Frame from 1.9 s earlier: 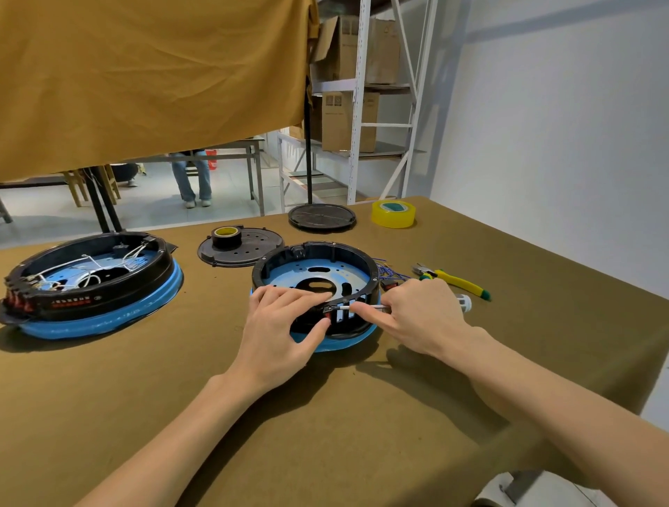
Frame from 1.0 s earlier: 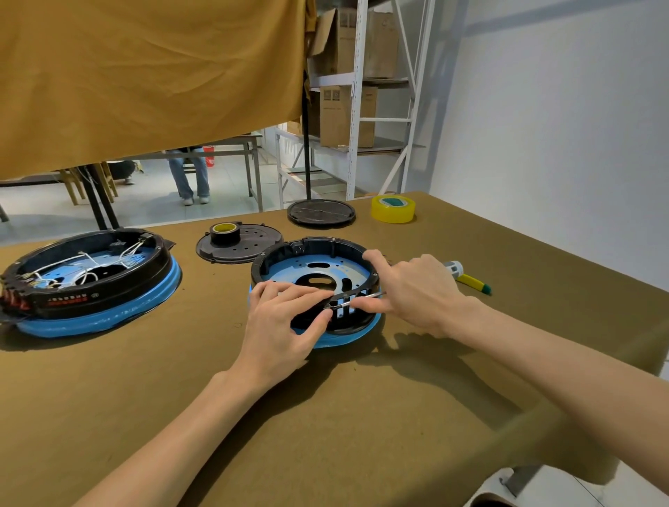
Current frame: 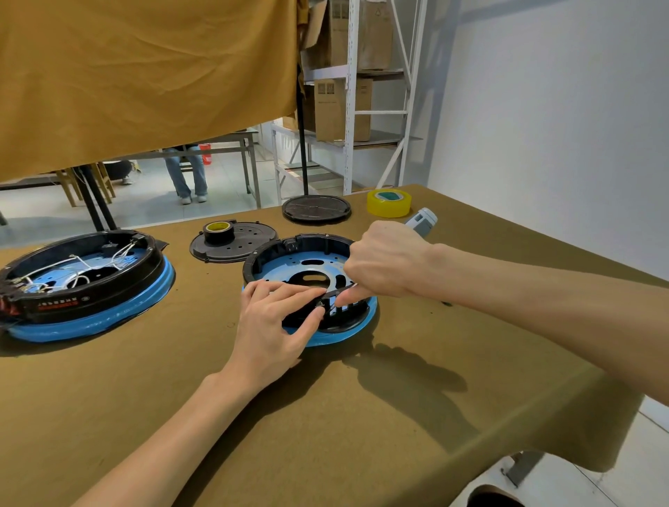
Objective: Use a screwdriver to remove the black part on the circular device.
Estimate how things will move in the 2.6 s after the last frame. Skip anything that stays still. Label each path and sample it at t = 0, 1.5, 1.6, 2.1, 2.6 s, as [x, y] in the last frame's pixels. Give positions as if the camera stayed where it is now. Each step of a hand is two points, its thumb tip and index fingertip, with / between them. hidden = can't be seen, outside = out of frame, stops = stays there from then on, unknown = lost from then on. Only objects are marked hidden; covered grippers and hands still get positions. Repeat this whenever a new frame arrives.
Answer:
gray and white screwdriver: [385, 254] [374, 253] [378, 249] [367, 239] [374, 249]
right hand: [332, 301]/[375, 269] [332, 304]/[370, 268] [334, 299]/[373, 265] [330, 278]/[363, 252] [340, 297]/[374, 268]

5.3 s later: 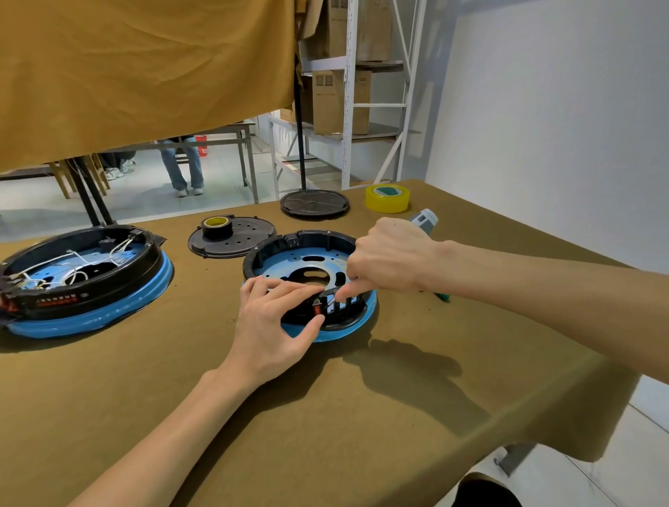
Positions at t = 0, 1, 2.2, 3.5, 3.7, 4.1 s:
left hand: [320, 314]/[319, 284] [320, 314]/[318, 284] [321, 316]/[318, 289] [310, 297]/[317, 284] stops
right hand: [337, 296]/[370, 272] [336, 296]/[374, 269] [335, 300]/[372, 272] [338, 297]/[357, 274] [338, 297]/[357, 273] [339, 299]/[355, 265]

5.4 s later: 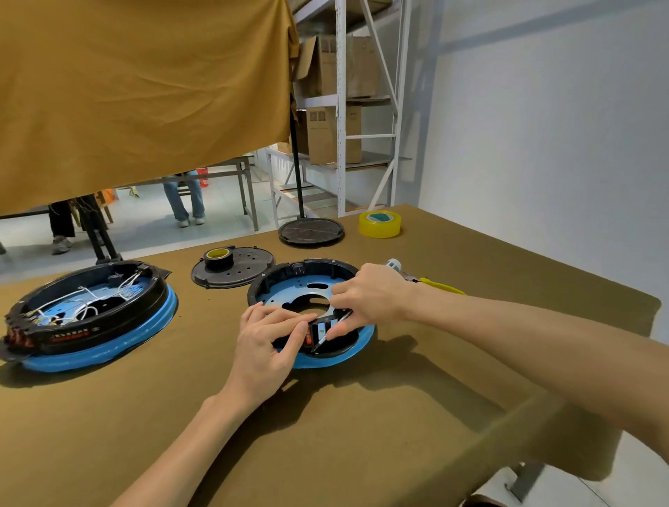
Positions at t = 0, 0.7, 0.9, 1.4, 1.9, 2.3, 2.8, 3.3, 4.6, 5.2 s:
black and blue circular device: [311, 313] [310, 313] [311, 314] [311, 315] [313, 315] [314, 315] [315, 313] [312, 316] [311, 331] [296, 333]
gray and white screwdriver: [361, 299] [413, 342] [408, 330] [405, 335] [405, 335] [405, 335] [405, 335] [413, 335] [436, 322] [432, 326]
red and black rocker switch: [309, 337] [309, 337] [309, 337] [309, 337] [321, 337] [382, 291] [389, 307] [386, 314] stops
left hand: [303, 321]/[314, 311] [299, 319]/[312, 312] [299, 321]/[311, 312] [302, 323]/[312, 313] [310, 328]/[320, 313] [311, 330]/[318, 313] [311, 329]/[318, 314] [307, 324]/[312, 322] [364, 332]/[348, 325] [354, 332]/[336, 329]
right hand: [324, 329]/[350, 308] [383, 347]/[404, 342] [375, 339]/[397, 336] [334, 338]/[348, 337] [314, 343]/[330, 350] [381, 294]/[392, 296] [385, 310]/[389, 297] [397, 317]/[413, 336] [438, 291]/[440, 328] [433, 293]/[439, 328]

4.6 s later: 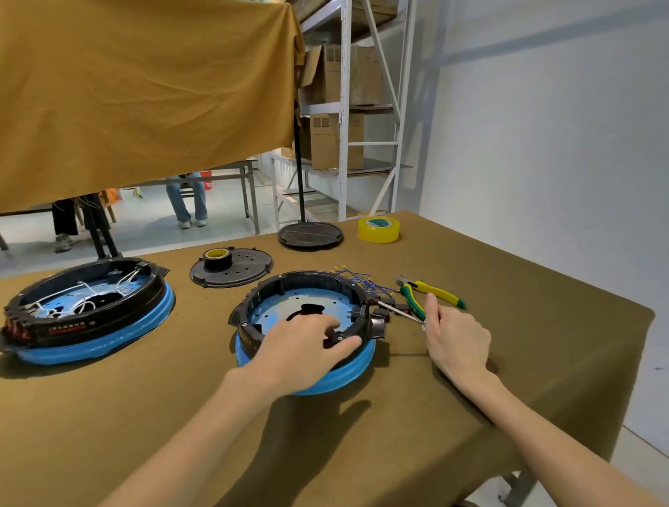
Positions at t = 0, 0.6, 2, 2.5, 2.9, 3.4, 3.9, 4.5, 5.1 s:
black and blue circular device: [305, 330] [290, 333] [299, 331] stops
gray and white screwdriver: [429, 325] [424, 329] [369, 308] [371, 313] [400, 369] [388, 373] [369, 367] [370, 364] [359, 362]
small black plastic part: [333, 336] [333, 336] [333, 336] [333, 336] [333, 336] [333, 336] hidden hidden [317, 330]
left hand: [357, 333]/[342, 326] [347, 333]/[330, 330] [323, 314]/[308, 343] [316, 310]/[304, 338] [311, 306]/[311, 332] [319, 314]/[315, 339] [325, 321]/[328, 328] [326, 326]/[326, 334] [322, 333]/[327, 313]
right hand: [432, 295]/[434, 332] [428, 297]/[433, 333] [348, 303]/[354, 297] [352, 298]/[362, 309] [380, 357]/[399, 386] [358, 355]/[386, 382] [329, 346]/[355, 373] [332, 346]/[354, 372] [331, 344]/[352, 348]

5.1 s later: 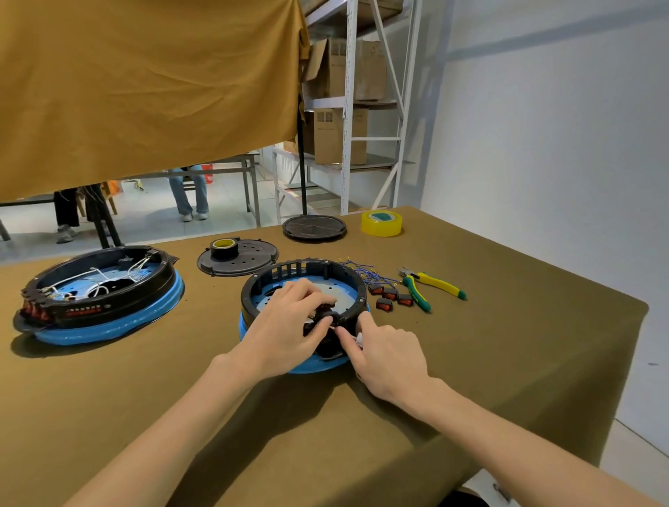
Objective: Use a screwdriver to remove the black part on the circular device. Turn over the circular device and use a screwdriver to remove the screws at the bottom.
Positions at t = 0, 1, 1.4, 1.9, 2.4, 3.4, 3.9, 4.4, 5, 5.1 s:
black and blue circular device: [305, 315] [305, 310] [305, 311] [304, 312] [304, 311] [305, 311] [305, 311] [305, 310] [328, 353] [332, 356]
gray and white screwdriver: [366, 343] [380, 283] [383, 286] [378, 290] [368, 265] [413, 282] [447, 294] stops
small black plastic part: [325, 314] [330, 302] [330, 301] [325, 294] [327, 291] [397, 301] stops
left hand: [329, 317]/[334, 299] [336, 300]/[332, 296] [334, 294]/[330, 300] [317, 277]/[319, 294] [319, 272]/[320, 309] [329, 300]/[319, 323] [330, 301]/[321, 323] [333, 303]/[322, 325] [276, 287]/[269, 263] [277, 293]/[276, 286]
right hand: [338, 328]/[357, 333] [344, 285]/[362, 292] [350, 287]/[352, 298] [349, 288]/[352, 299] [332, 290]/[333, 297] [396, 306]/[403, 303] [449, 308]/[450, 310] [410, 280]/[409, 281] [363, 304]/[346, 281] [364, 298]/[357, 282]

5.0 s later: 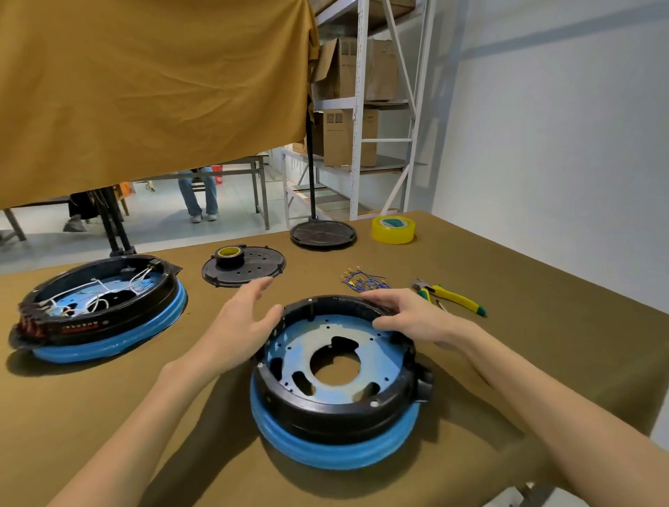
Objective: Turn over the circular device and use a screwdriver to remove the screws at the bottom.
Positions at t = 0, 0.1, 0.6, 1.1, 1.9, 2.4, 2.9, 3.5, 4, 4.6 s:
black and blue circular device: [337, 376] [341, 379] [343, 377] [335, 328] [348, 327] [356, 298] [346, 311] [345, 295] [330, 328] [314, 340]
left hand: [282, 304]/[274, 277] [282, 310]/[282, 301] [286, 319]/[288, 325] [272, 289]/[274, 265] [264, 293]/[280, 274] [281, 287]/[288, 250] [266, 240]/[295, 287] [307, 290]/[287, 245] [331, 400]/[329, 319] [344, 359]/[354, 341]
right hand: [375, 323]/[356, 298] [376, 317]/[368, 299] [383, 326]/[382, 325] [379, 267]/[373, 253] [390, 293]/[391, 316] [405, 294]/[401, 327] [400, 256]/[387, 265] [398, 266]/[393, 246] [399, 301]/[386, 301] [390, 299]/[384, 300]

